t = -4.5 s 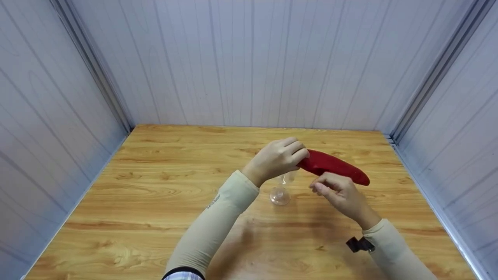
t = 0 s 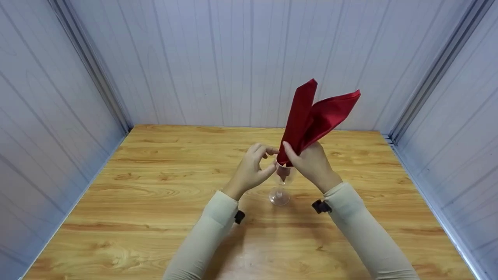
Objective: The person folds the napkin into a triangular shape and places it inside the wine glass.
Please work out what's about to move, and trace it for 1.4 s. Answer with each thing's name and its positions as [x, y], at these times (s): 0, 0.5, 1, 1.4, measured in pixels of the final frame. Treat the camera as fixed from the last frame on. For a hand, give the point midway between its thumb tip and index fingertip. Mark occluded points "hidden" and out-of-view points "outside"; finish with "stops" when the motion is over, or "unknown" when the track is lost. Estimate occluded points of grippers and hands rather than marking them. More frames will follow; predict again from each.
left hand: [273, 157] [273, 156] [285, 140] [290, 136]

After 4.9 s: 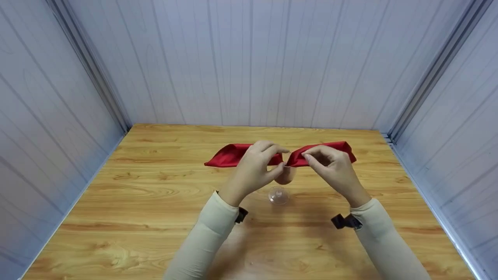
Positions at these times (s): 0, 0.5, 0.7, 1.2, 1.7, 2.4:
left hand: [283, 156] [279, 157] [278, 158] [276, 159] [271, 163] [272, 166]
right hand: [302, 157] [295, 156] [295, 157] [295, 160] [299, 166] [295, 169]

